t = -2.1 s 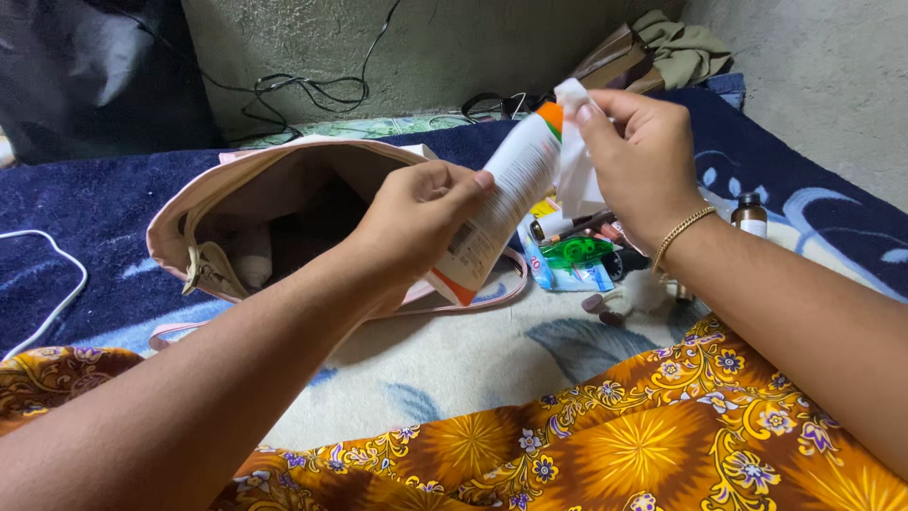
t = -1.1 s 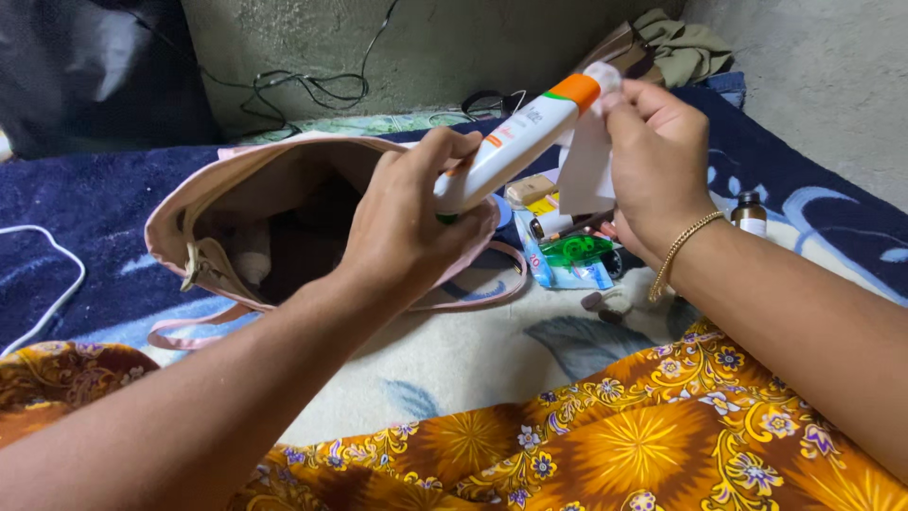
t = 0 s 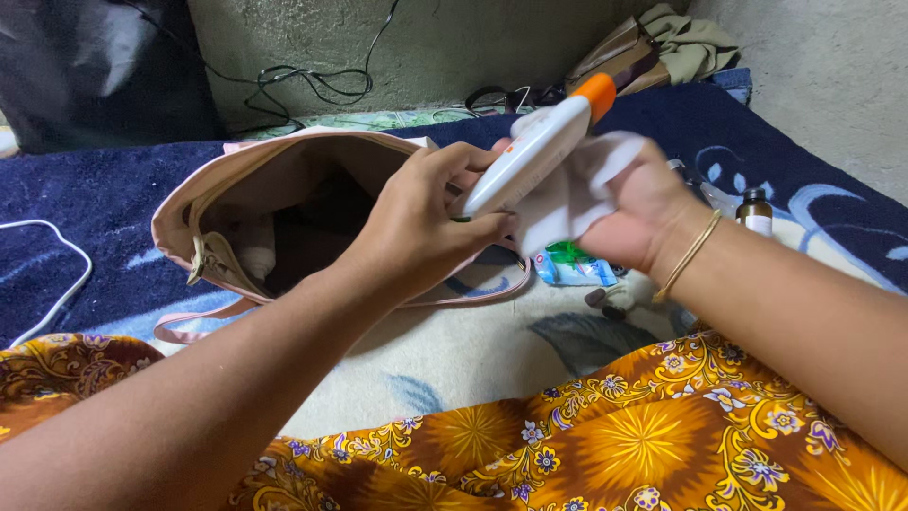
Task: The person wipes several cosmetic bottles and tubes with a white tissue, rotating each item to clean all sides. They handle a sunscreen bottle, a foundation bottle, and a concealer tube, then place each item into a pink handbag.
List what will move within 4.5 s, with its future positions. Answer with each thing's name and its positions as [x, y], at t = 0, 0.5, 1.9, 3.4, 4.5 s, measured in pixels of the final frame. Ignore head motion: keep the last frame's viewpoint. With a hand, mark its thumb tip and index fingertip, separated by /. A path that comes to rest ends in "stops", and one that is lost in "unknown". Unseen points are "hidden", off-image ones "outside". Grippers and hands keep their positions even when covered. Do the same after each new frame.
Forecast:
white lotion bottle with orange cap: [528, 153] [549, 108] [424, 179] [473, 231] [480, 221]
white tissue: [567, 192] [509, 259] [438, 204] [488, 153] [497, 236]
left hand: [507, 227]/[494, 176] [527, 187]/[508, 124] [382, 147]/[447, 168] [456, 168]/[503, 200] [467, 167]/[460, 175]
right hand: [568, 136]/[519, 129] [502, 184]/[468, 200] [459, 242]/[417, 212] [490, 170]/[464, 160] [481, 192]/[457, 200]

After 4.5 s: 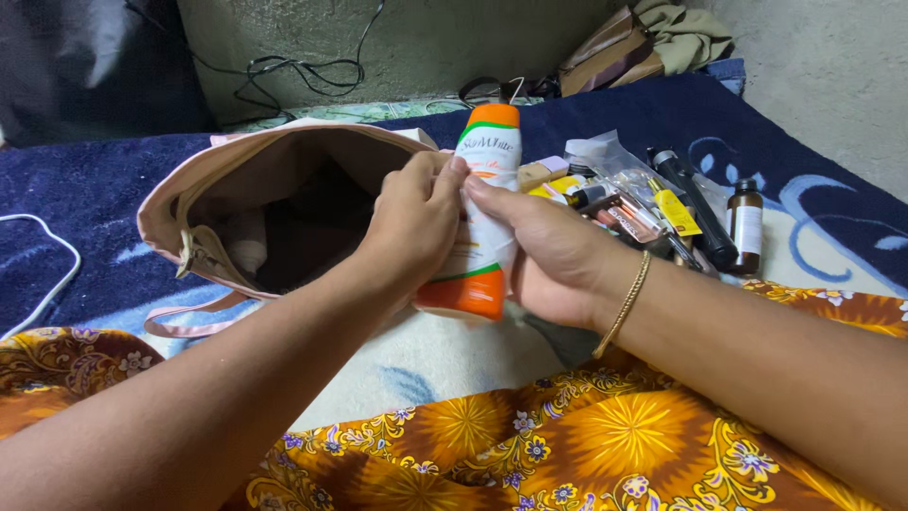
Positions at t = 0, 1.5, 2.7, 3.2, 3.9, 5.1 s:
white lotion bottle with orange cap: [475, 213] [471, 163] [428, 134] [482, 201] [477, 236] [409, 137]
white tissue: [492, 227] [517, 176] [528, 198] [483, 107] [494, 121] [484, 296]
left hand: [462, 158]/[455, 167] [412, 106]/[421, 93] [431, 130]/[394, 81] [444, 151]/[483, 156] [455, 177]/[484, 182] [404, 84]/[403, 69]
right hand: [476, 183]/[452, 191] [496, 192]/[504, 227] [529, 173]/[504, 182] [467, 153]/[443, 115] [493, 162]/[459, 137] [459, 262]/[441, 284]

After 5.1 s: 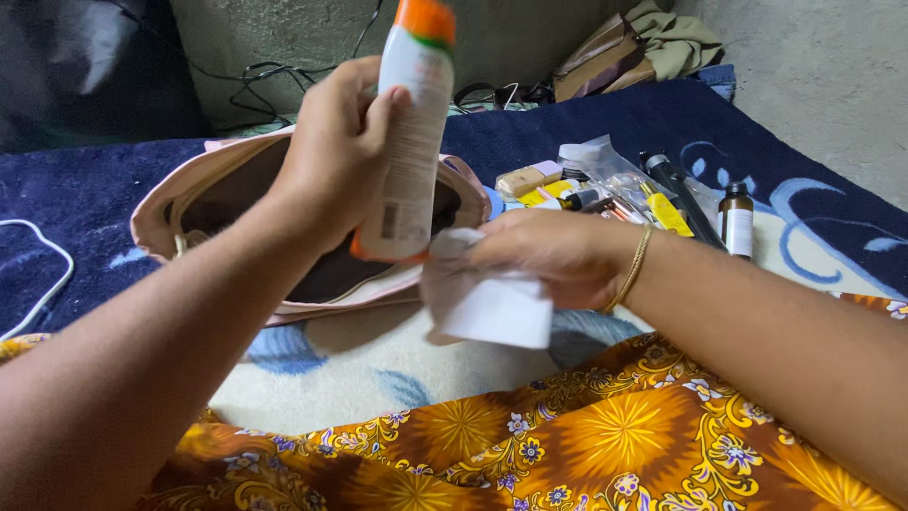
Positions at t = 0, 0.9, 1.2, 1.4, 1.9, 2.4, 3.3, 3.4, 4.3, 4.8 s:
white lotion bottle with orange cap: [407, 139] [376, 251] [318, 245] [281, 212] [248, 211] [248, 231] [248, 263] stops
white tissue: [482, 295] [453, 288] [394, 281] [351, 248] [292, 237] [324, 244] [392, 260] [446, 257] [537, 182] [567, 154]
beige foundation bottle with lilac cap: [528, 177] [528, 177] [528, 177] [528, 177] [528, 177] [528, 177] [528, 177] [528, 177] [537, 191] [537, 151]
pink handbag: [309, 220] [320, 225] [323, 205] [318, 203] [317, 210] [311, 201] [298, 224] stops
left hand: [403, 88]/[401, 73] [255, 201]/[214, 122] [190, 132]/[197, 102] [189, 123]/[198, 92] [205, 146]/[215, 121] [208, 154]/[201, 129] [304, 144]/[252, 73] [369, 142]/[344, 87] [481, 283]/[486, 266] [474, 252]/[472, 246]
right hand: [457, 261]/[440, 284] [414, 233]/[402, 257] [357, 234]/[348, 249] [308, 195]/[301, 216] [261, 191]/[259, 208] [236, 252]/[233, 247] [356, 252]/[368, 263] [422, 248]/[430, 261] [558, 188]/[532, 176] [537, 158]/[542, 147]

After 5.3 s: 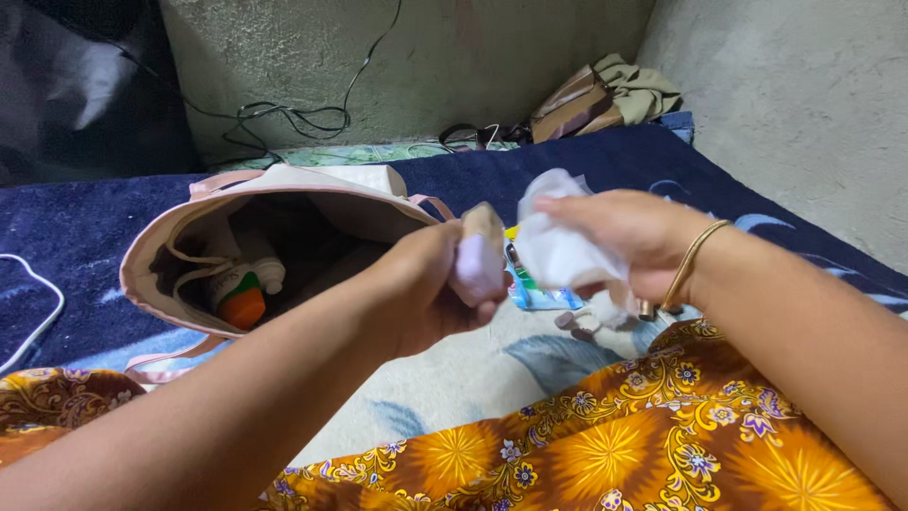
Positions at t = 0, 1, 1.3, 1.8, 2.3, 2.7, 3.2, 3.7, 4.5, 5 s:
white tissue: [560, 241] [476, 234] [462, 233] [537, 252] [526, 282] [505, 283] [490, 231] [471, 278] [527, 219] [533, 268]
beige foundation bottle with lilac cap: [480, 253] [454, 248] [443, 258] [470, 251] [471, 224] [455, 237] [468, 255] [433, 238] [485, 263] [474, 272]
left hand: [458, 225]/[498, 254] [464, 224]/[492, 253] [457, 226]/[478, 252] [423, 212]/[481, 250] [451, 197]/[461, 239] [433, 219]/[455, 251] [441, 227]/[477, 272] [409, 204]/[449, 249] [472, 212]/[507, 272] [489, 244]/[490, 286]
right hand: [544, 204]/[528, 230] [525, 259]/[474, 213] [521, 265]/[463, 223] [517, 227]/[498, 228] [502, 243]/[478, 250] [486, 242]/[470, 240] [485, 235]/[455, 248] [477, 270]/[440, 273] [518, 203]/[510, 197] [504, 224]/[489, 248]

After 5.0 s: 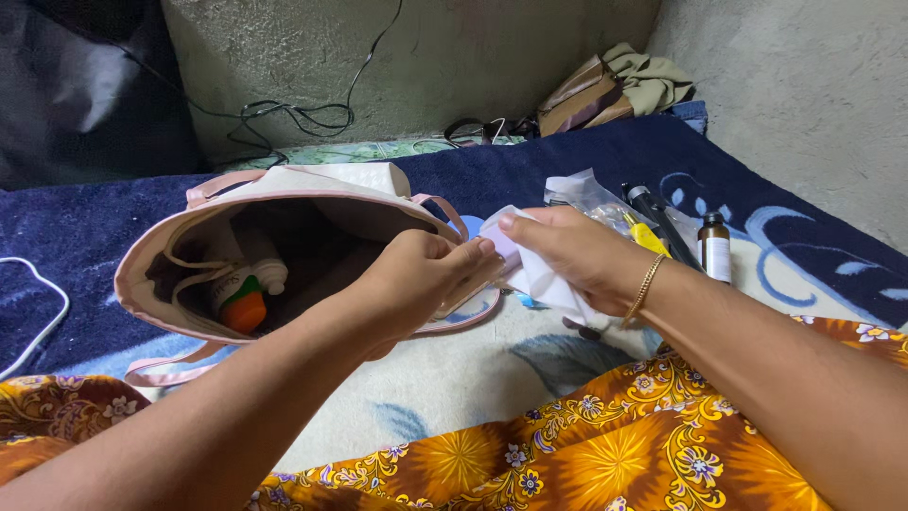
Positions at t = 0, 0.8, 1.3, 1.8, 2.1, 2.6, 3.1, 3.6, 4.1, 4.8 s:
white tissue: [536, 267] [530, 273] [510, 249] [505, 256] [509, 250] [499, 276] [502, 256] [496, 258] [448, 366] [463, 248]
beige foundation bottle with lilac cap: [475, 273] [467, 271] [443, 260] [463, 270] [469, 267] [459, 262] [455, 239] [447, 218] [404, 213] [435, 258]
left hand: [490, 243]/[493, 286] [469, 230]/[478, 276] [434, 232]/[465, 261] [458, 229]/[482, 281] [466, 223]/[481, 278] [438, 218]/[453, 245] [450, 213]/[451, 228] [439, 204]/[432, 206] [384, 205]/[411, 215] [428, 241]/[452, 234]
right hand: [506, 223]/[491, 247] [496, 224]/[469, 244] [511, 214]/[497, 190] [500, 221]/[478, 206] [505, 213]/[498, 198] [499, 229]/[497, 226] [518, 216]/[517, 208] [520, 214]/[513, 201] [476, 327]/[466, 320] [461, 260]/[439, 221]

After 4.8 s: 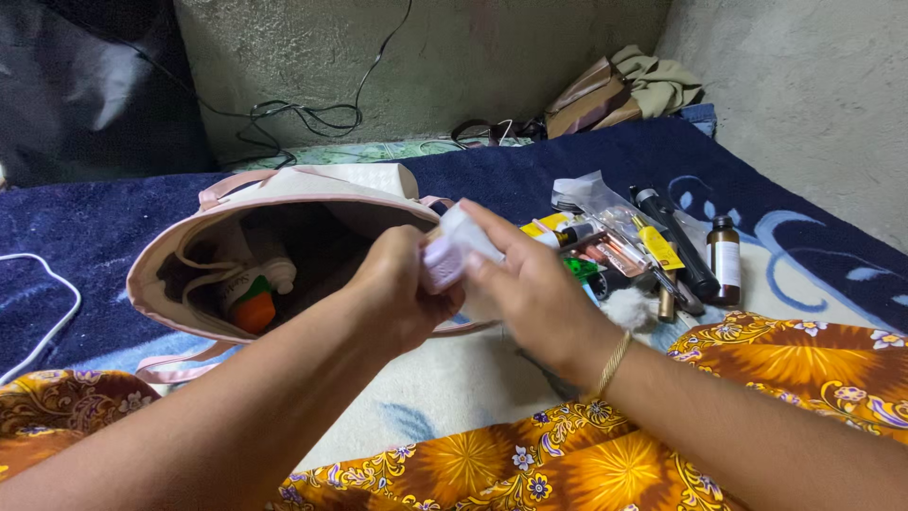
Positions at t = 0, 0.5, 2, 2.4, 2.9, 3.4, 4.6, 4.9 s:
white tissue: [471, 248] [459, 241] [454, 255] [486, 215] [438, 255] [473, 234] [514, 264] [515, 266]
beige foundation bottle with lilac cap: [443, 258] [431, 259] hidden [455, 261] [454, 269] [453, 278] [469, 224] [465, 226]
left hand: [435, 241]/[460, 234] [433, 232]/[454, 229] [442, 235]/[469, 238] [451, 232]/[468, 240] [416, 221]/[457, 221] [440, 230]/[469, 242] [393, 191]/[421, 220] [455, 206]/[472, 229]
right hand: [469, 261]/[447, 222] [479, 284]/[448, 234] [469, 301]/[435, 257] [490, 232]/[473, 213] [478, 303]/[422, 253] [492, 253]/[466, 224] [519, 219]/[505, 219] [518, 225]/[502, 222]

